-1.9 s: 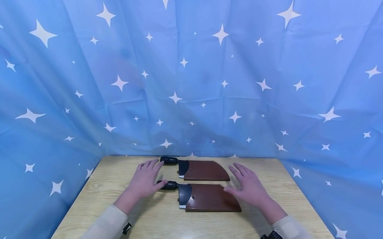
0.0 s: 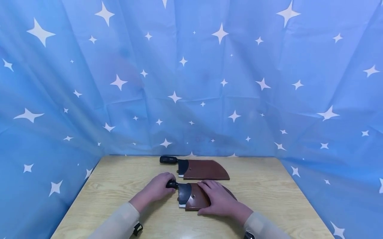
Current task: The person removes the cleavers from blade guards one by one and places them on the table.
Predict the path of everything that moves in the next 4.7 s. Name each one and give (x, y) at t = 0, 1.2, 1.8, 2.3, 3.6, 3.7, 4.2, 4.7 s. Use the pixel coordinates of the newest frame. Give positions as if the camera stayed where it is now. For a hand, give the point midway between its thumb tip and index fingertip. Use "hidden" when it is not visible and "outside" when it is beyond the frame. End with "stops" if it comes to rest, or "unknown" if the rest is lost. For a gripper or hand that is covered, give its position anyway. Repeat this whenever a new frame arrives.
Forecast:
right hand: (201, 197) (205, 194) (206, 194) stops

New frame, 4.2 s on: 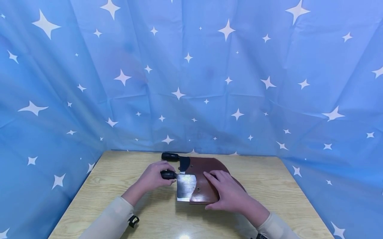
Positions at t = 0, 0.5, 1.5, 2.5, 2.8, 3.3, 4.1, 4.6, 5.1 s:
cleaver with black handle: (184, 185) (184, 184) (181, 184) (178, 184) (178, 183) (177, 183) stops
brown leather blade guard: (214, 191) (214, 191) (216, 191) (218, 191) (218, 191) (218, 191) (220, 190) stops
left hand: (179, 178) (179, 178) (176, 178) (174, 176) (174, 176) stops

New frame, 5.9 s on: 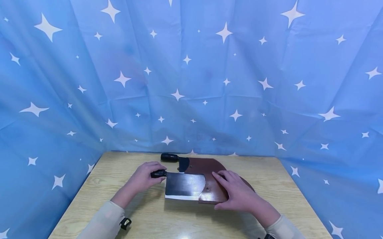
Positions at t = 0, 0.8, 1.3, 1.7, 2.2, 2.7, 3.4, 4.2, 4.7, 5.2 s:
cleaver with black handle: (174, 183) (170, 183) (169, 182) (168, 183) (168, 184) (167, 184) (162, 187) (157, 190) stops
brown leather blade guard: (223, 191) (225, 190) (225, 190) (228, 193) (231, 194) (235, 194) (238, 194) (242, 197) (241, 196) (240, 193)
left hand: (170, 174) (166, 174) (165, 175) (165, 175) (163, 175) (162, 176) (157, 178) (151, 182) stops
right hand: (219, 190) (221, 189) (221, 189) (224, 190) (224, 190) (226, 190) (230, 191) (235, 196) (234, 197) (233, 198)

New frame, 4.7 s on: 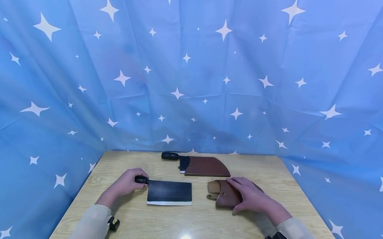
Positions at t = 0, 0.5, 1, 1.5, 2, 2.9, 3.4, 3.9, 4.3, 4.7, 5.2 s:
left hand: (152, 183) (153, 183) (152, 183) (157, 177) (170, 166) (184, 157) stops
right hand: (234, 195) (233, 197) (233, 196) (229, 187) (221, 172) (201, 164) (198, 166) (198, 167) (198, 164) stops

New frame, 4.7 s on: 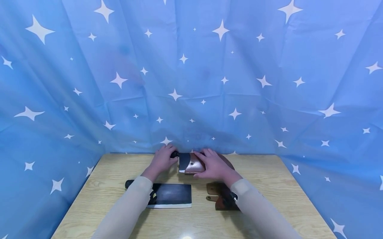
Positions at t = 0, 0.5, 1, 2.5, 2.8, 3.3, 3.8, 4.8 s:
brown leather blade guard: (203, 164) (204, 165) (205, 165) (206, 165) (206, 165) (206, 165) (205, 165) (209, 158)
right hand: (198, 164) (199, 164) (199, 164) (201, 164) (203, 164) (202, 165) (202, 165) (206, 160)

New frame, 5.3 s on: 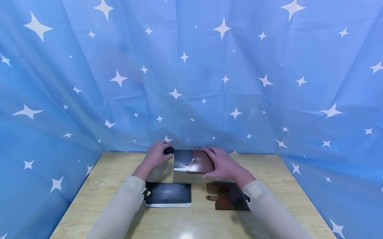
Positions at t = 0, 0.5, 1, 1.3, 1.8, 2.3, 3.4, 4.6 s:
cleaver with black handle: (180, 158) (177, 159) (177, 160) (177, 159) (176, 160) (175, 160) (173, 160) (172, 160)
brown leather blade guard: (211, 163) (213, 164) (213, 164) (214, 164) (216, 164) (216, 164) (218, 164) (220, 165)
right hand: (208, 162) (210, 163) (211, 164) (211, 164) (213, 164) (213, 164) (216, 164) (217, 165)

